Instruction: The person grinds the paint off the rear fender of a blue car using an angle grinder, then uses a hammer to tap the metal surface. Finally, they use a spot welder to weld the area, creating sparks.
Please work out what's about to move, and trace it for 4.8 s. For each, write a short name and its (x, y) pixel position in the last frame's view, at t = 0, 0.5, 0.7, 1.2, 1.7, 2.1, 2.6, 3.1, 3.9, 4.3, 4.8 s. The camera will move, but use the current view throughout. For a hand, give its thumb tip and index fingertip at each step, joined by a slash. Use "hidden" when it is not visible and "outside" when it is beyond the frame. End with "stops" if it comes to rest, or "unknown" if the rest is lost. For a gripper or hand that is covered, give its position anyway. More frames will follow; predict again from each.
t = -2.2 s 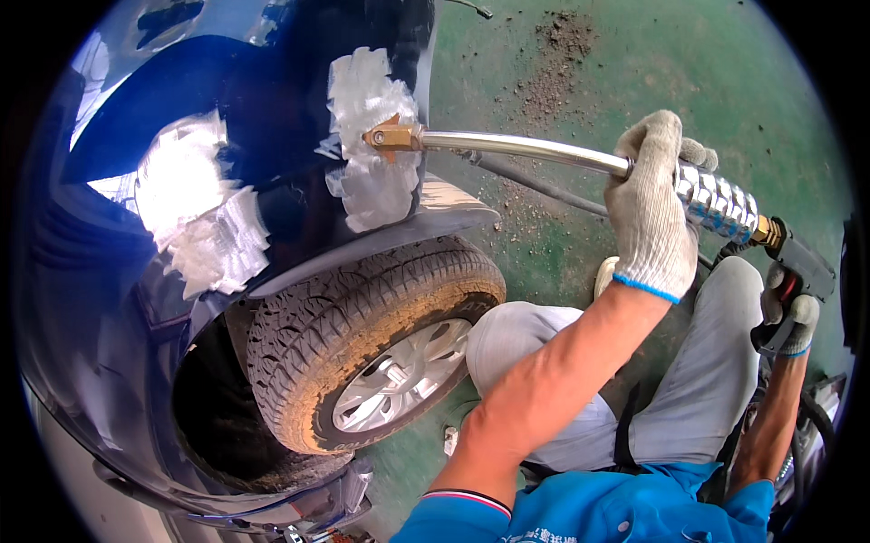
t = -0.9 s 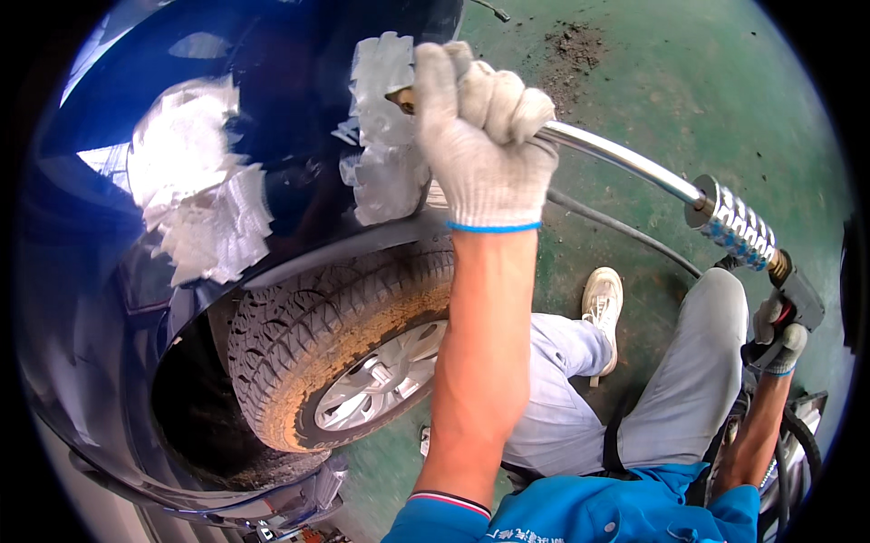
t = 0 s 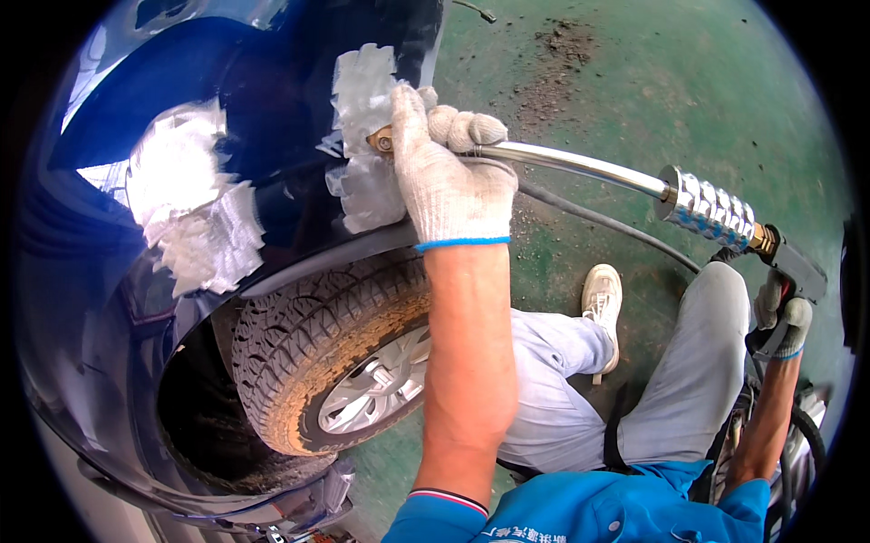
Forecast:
spot welder gun with chrome slide hammer: (632, 181) (633, 168) (636, 162) (643, 183) (644, 188) (636, 190) (632, 194) (635, 185) (628, 185) (644, 189) (634, 182)
left hand: (385, 95)/(420, 124) (641, 105)/(652, 121) (653, 126)/(665, 129) (357, 106)/(392, 133) (404, 107)/(425, 119) (381, 106)/(412, 132) (374, 114)/(410, 134) (563, 100)/(581, 113) (375, 106)/(418, 147) (421, 82)/(459, 98) (416, 88)/(444, 101)
right hand: (792, 310)/(774, 290) (800, 307)/(780, 271) (801, 298)/(780, 269) (798, 323)/(782, 286) (794, 318)/(777, 299) (786, 321)/(770, 300) (787, 332)/(771, 310) (790, 334)/(776, 285) (795, 312)/(771, 301) (786, 332)/(768, 309) (783, 314)/(769, 295)

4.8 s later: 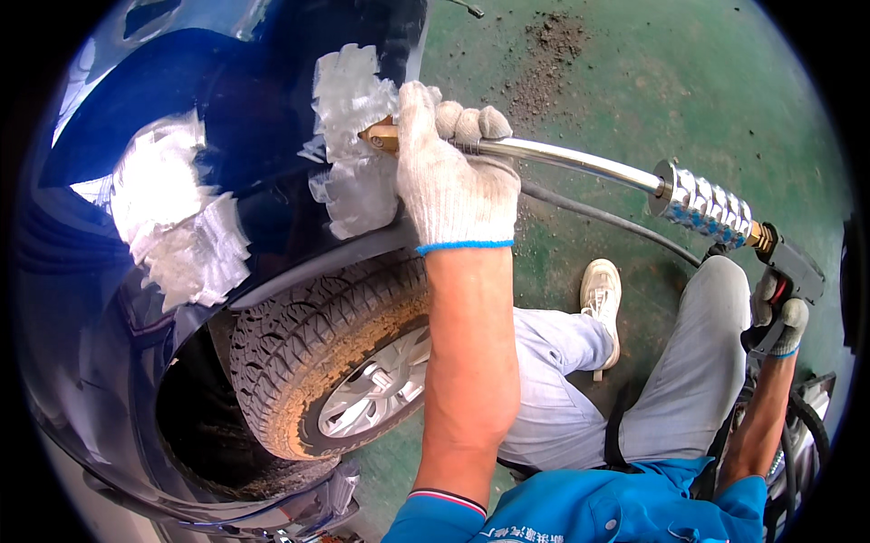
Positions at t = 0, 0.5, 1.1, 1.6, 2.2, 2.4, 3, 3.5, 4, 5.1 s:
spot welder gun with chrome slide hammer: (629, 176) (628, 172) (628, 167) (636, 165) (633, 177) (630, 175) (702, 129) (655, 196) (625, 288) (580, 298)
left hand: (400, 88)/(429, 100) (402, 86)/(429, 96) (401, 82)/(426, 93) (592, 87)/(618, 109) (356, 97)/(383, 97) (365, 93)/(399, 93) (628, 117)/(577, 41) (329, 186)/(361, 106) (507, 181)/(499, 183) (493, 114)/(545, 125)
right hand: (785, 307)/(770, 288) (786, 309)/(768, 286) (789, 303)/(768, 272) (789, 298)/(767, 266) (777, 306)/(771, 283) (783, 303)/(769, 283) (794, 380)/(776, 364) (729, 528)/(706, 480) outside/(677, 541) outside/(721, 499)

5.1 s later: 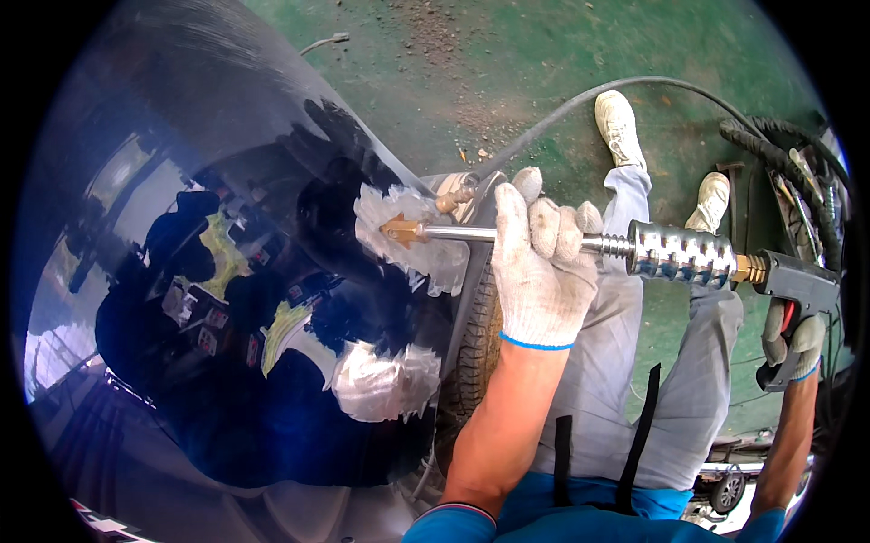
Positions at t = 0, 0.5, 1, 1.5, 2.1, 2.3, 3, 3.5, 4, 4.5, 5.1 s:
spot welder gun with chrome slide hammer: (605, 244) (598, 245) (610, 231) (597, 241) (604, 223) (598, 219) (597, 215) (610, 217) (597, 218) (597, 210) (591, 208)
left hand: (493, 190)/(528, 177) (597, 189)/(622, 184) (514, 205)/(552, 183) (383, 196)/(410, 232) (401, 180)/(431, 208) (394, 184)/(424, 202) (394, 184)/(423, 195) (564, 155)/(591, 155) (369, 198)/(405, 224) (378, 182)/(410, 208) (373, 187)/(402, 183)
right hand: (793, 344)/(772, 292) (797, 335)/(771, 310) (797, 329)/(777, 311) (784, 331)/(774, 304) (807, 324)/(786, 308) (806, 314)/(781, 292) (809, 309)/(786, 276) (805, 305)/(783, 281) (809, 305)/(790, 290) (808, 305)/(787, 292) (808, 294)/(781, 247)

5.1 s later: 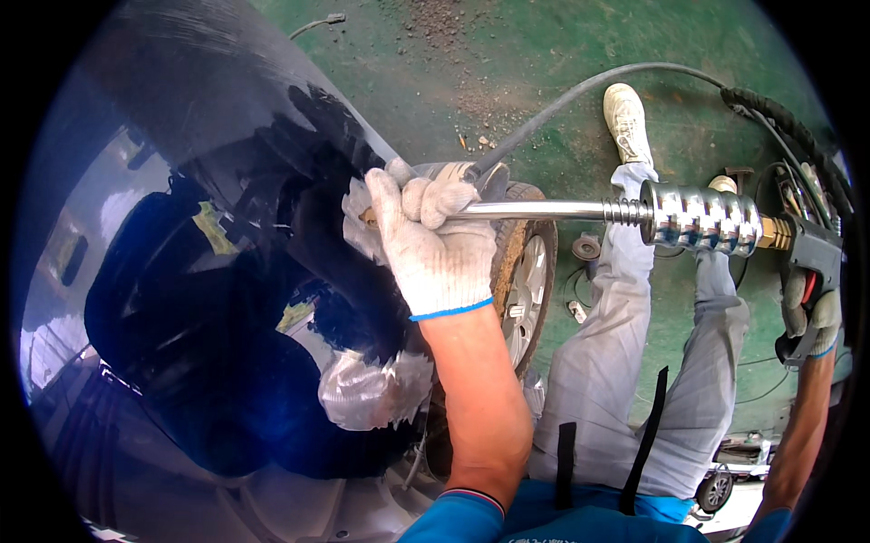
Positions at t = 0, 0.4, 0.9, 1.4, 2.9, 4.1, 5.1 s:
spot welder gun with chrome slide hammer: (605, 210) (614, 204) (621, 200) (609, 214) (776, 171) hidden hidden
left hand: (365, 179)/(396, 175) (378, 184)/(431, 194) (567, 145)/(619, 134) (354, 191)/(384, 227) (423, 251)/(395, 189) unknown
right hand: (815, 312)/(790, 260) (816, 306)/(789, 263) (819, 307)/(792, 281) (821, 297)/(792, 286) (771, 392)/(757, 326) (754, 535)/(769, 502) unknown

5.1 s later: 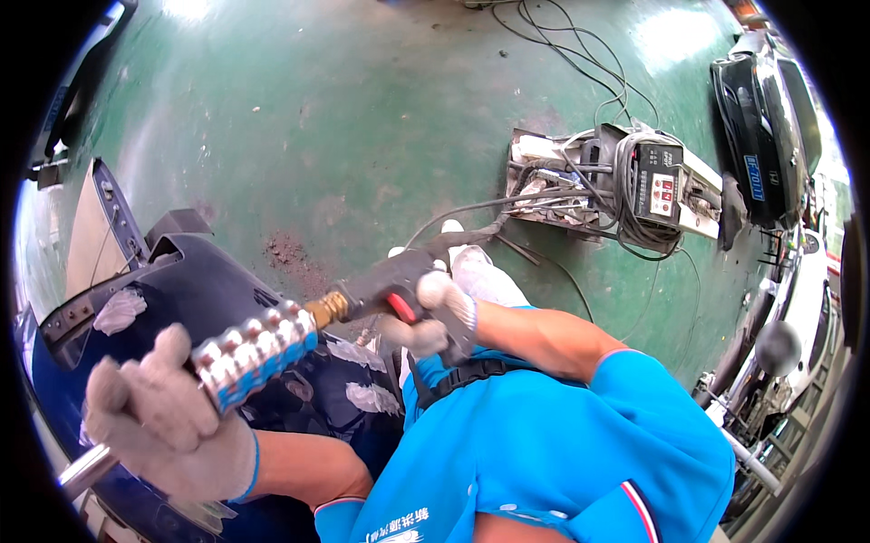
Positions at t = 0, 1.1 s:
spot welder gun with chrome slide hammer: (204, 390) (310, 295)
left hand: (111, 408)/(119, 345) (275, 276)/(296, 266)
right hand: (432, 291)/(364, 314) (425, 266)/(410, 279)

